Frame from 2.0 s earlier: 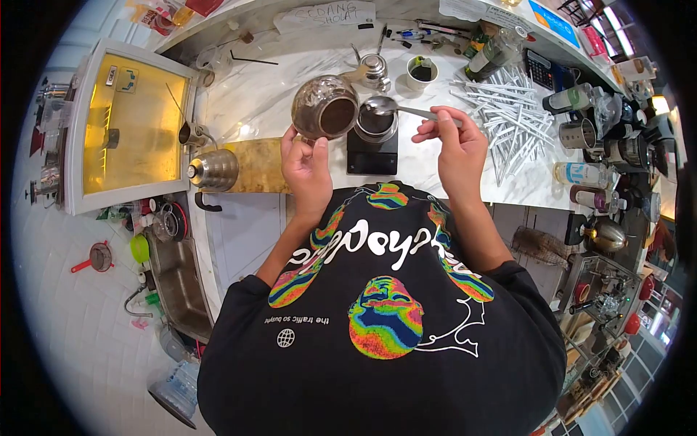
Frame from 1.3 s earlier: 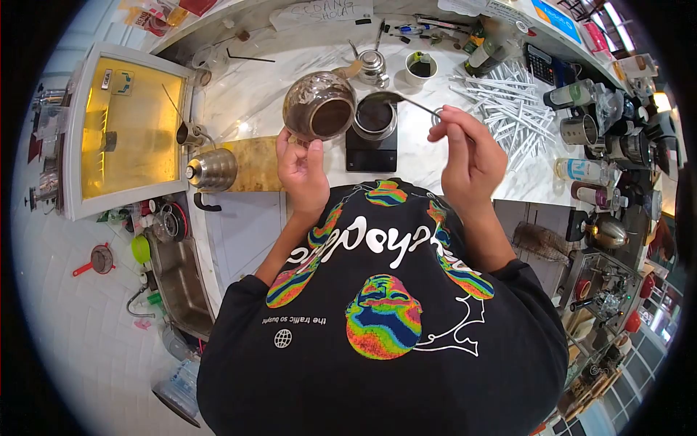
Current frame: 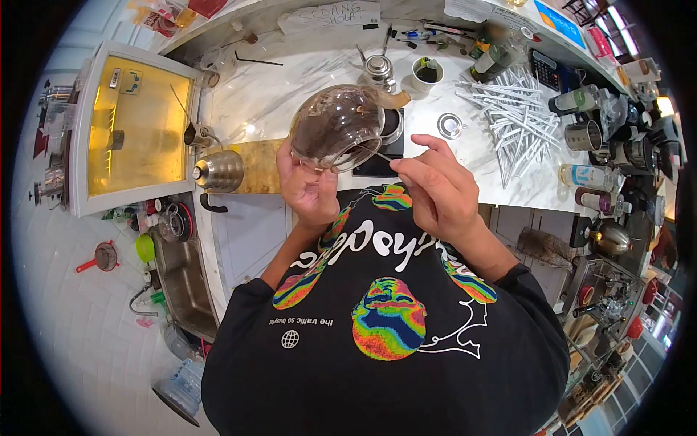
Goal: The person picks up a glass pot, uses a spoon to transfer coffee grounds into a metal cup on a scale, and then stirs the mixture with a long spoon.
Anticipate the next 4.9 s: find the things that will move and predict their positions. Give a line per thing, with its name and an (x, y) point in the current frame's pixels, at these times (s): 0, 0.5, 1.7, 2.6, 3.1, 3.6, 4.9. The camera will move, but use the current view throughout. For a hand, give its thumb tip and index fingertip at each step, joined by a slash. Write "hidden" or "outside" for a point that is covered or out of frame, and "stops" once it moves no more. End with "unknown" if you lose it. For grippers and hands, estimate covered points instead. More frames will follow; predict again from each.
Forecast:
glass pot with wooden handle: (338, 128) (341, 126) (360, 116) (324, 112) (326, 116) (326, 114) (334, 76)
short metal spoon: (372, 152) (373, 150) (398, 130) (411, 108) (406, 113) (340, 111) (336, 61)
left hand: (333, 164)/(326, 174) (334, 165)/(327, 172) (349, 151)/(341, 163) (316, 137)/(318, 154) (318, 142)/(319, 160) (313, 138)/(315, 155) (314, 90)/(312, 100)
right hand: (401, 174)/(395, 162) (402, 174)/(394, 161) (428, 124)/(412, 123) (432, 116)/(427, 109) (423, 128)/(419, 116) (378, 132)/(382, 103) (436, 108)/(437, 91)

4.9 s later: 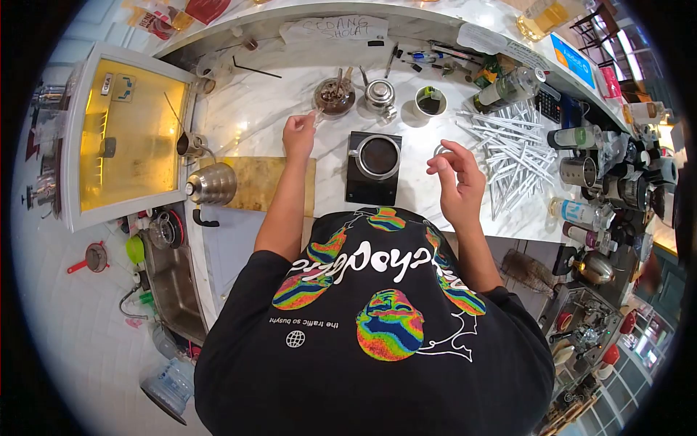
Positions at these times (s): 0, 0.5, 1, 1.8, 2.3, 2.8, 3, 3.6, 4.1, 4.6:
long twisted bar spoon: (174, 114) hidden hidden (173, 120) (164, 132) (167, 129) (176, 125) (283, 159) (426, 197) (419, 195)
left hand: (312, 111)/(310, 120) (284, 187)/(286, 184) (199, 219)/(200, 212) (158, 232)/(160, 228) (158, 228)/(160, 224) (163, 223)/(165, 219) (164, 219)/(166, 215) (220, 222)/(215, 216) (342, 171)/(335, 153) (358, 144)/(357, 144)
right hand: (437, 159)/(440, 141) (420, 166)/(444, 134) (227, 172)/(226, 144) (160, 96)/(171, 92) (155, 121)/(165, 124) (166, 104)/(172, 110) (185, 95)/(187, 105) (369, 177)/(347, 172) (476, 231)/(460, 217) (444, 214)/(434, 208)

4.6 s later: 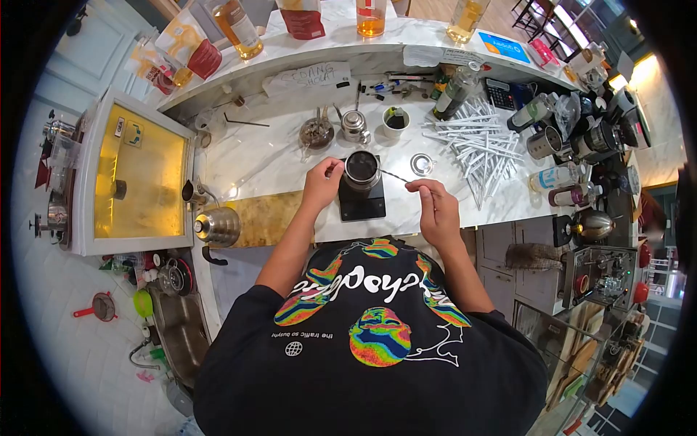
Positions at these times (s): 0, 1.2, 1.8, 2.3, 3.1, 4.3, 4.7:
long twisted bar spoon: (397, 178) (400, 176) (396, 173) (397, 167) stops
right hand: (421, 186)/(412, 184) (420, 182)/(412, 182) (411, 178)/(408, 178) (415, 170)/(413, 172) (413, 166)/(410, 169) (405, 168)/(404, 170) (411, 166)/(409, 169)

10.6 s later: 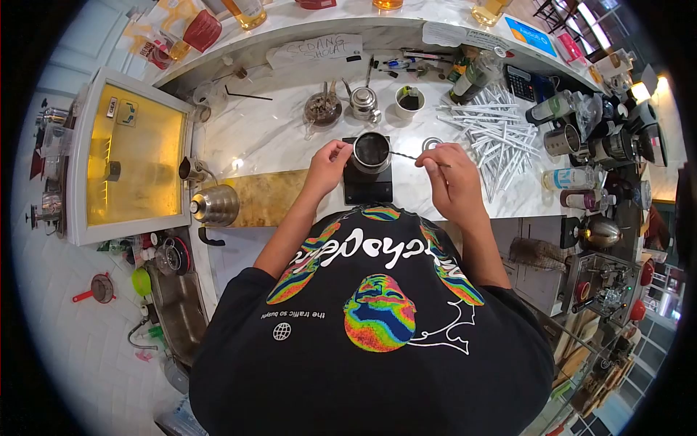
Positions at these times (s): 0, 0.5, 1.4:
long twisted bar spoon: (407, 156) (406, 154) (415, 170)
right hand: (428, 156)/(423, 159) (422, 163)/(420, 161) (434, 179)/(431, 175)

